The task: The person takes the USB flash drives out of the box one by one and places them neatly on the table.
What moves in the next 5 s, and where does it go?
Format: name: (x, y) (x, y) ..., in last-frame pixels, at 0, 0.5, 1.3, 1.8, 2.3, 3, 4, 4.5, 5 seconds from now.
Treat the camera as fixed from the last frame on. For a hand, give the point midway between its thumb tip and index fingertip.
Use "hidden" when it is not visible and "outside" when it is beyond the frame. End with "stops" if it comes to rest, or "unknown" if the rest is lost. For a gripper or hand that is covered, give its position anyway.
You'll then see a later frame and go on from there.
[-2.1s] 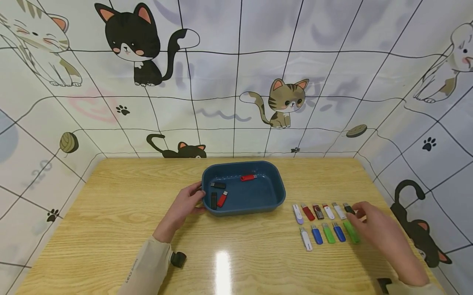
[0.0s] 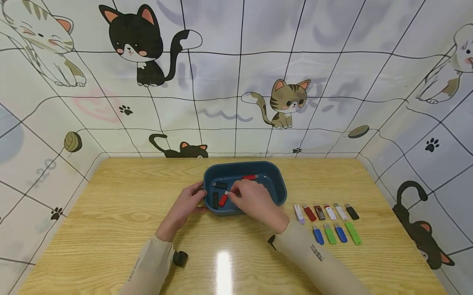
red USB flash drive: (223, 199) (222, 201) hidden hidden hidden (241, 189) (274, 193) (293, 199) (313, 207)
right hand: (233, 196) (230, 199) (227, 197) (228, 197) (232, 196) (248, 192) (273, 196) (292, 202) (311, 208)

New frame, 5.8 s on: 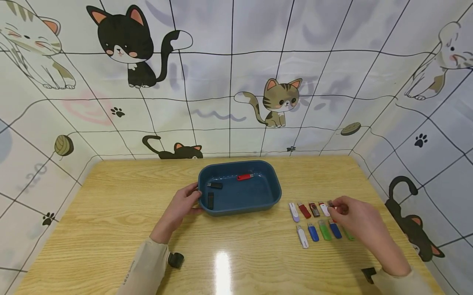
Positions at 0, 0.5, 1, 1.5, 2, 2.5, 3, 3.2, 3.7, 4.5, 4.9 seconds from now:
red USB flash drive: (336, 209) (347, 216) (359, 223) (360, 229) stops
right hand: (334, 210) (348, 211) (360, 218) (360, 224) (359, 226) (359, 226) (358, 212) (346, 205) (295, 188) (230, 192) (218, 194)

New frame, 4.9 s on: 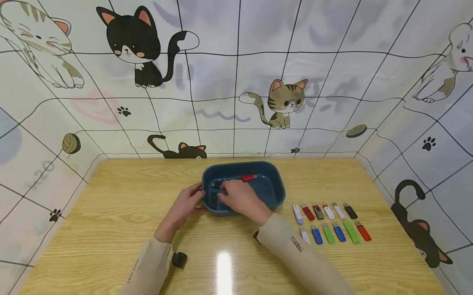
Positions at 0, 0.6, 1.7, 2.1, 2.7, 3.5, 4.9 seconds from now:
black USB flash drive: (214, 201) (214, 201) (213, 194) (219, 187) (234, 186) (262, 177) (298, 186)
right hand: (222, 194) (218, 198) (218, 198) (223, 193) (236, 187) (265, 180) (301, 182)

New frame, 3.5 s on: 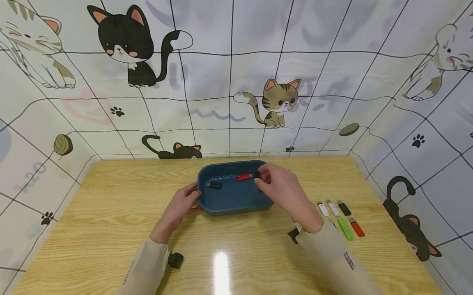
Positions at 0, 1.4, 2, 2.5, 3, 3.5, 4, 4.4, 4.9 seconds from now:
black USB flash drive: (257, 176) (292, 184) (289, 189) (287, 192) stops
right hand: (260, 178) (296, 180) (291, 186) (289, 190) (289, 194) (291, 179) (273, 169) (253, 174) (244, 180)

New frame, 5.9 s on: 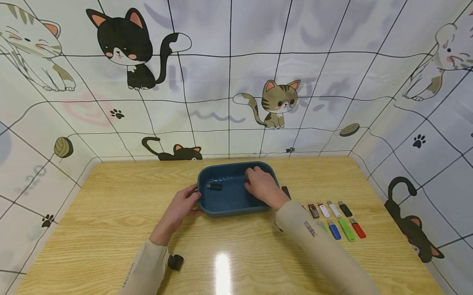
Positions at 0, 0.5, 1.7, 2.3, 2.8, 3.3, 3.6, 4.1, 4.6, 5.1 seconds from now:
red USB flash drive: hidden hidden (253, 178) (263, 174) (279, 173) (292, 176) (296, 178) (297, 185) (296, 190) (296, 192)
right hand: (249, 183) (252, 186) (256, 184) (265, 178) (281, 176) (295, 178) (298, 180) (299, 185) (298, 192) (299, 193)

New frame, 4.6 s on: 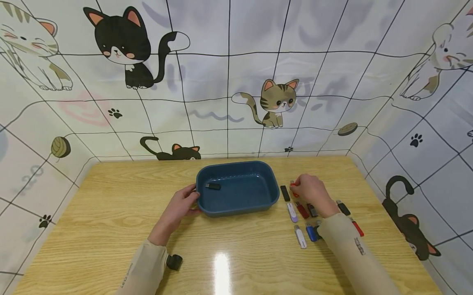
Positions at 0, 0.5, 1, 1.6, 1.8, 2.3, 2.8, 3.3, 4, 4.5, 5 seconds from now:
black USB flash drive: (213, 186) (213, 186) (213, 186) (213, 186) (213, 186) (213, 186) (213, 186) (211, 186) (212, 189) (214, 189) (224, 183)
right hand: (296, 192) (298, 193) (298, 192) (277, 176) (260, 178) (230, 182) (218, 188) (216, 187) (217, 191) (220, 189) (229, 184)

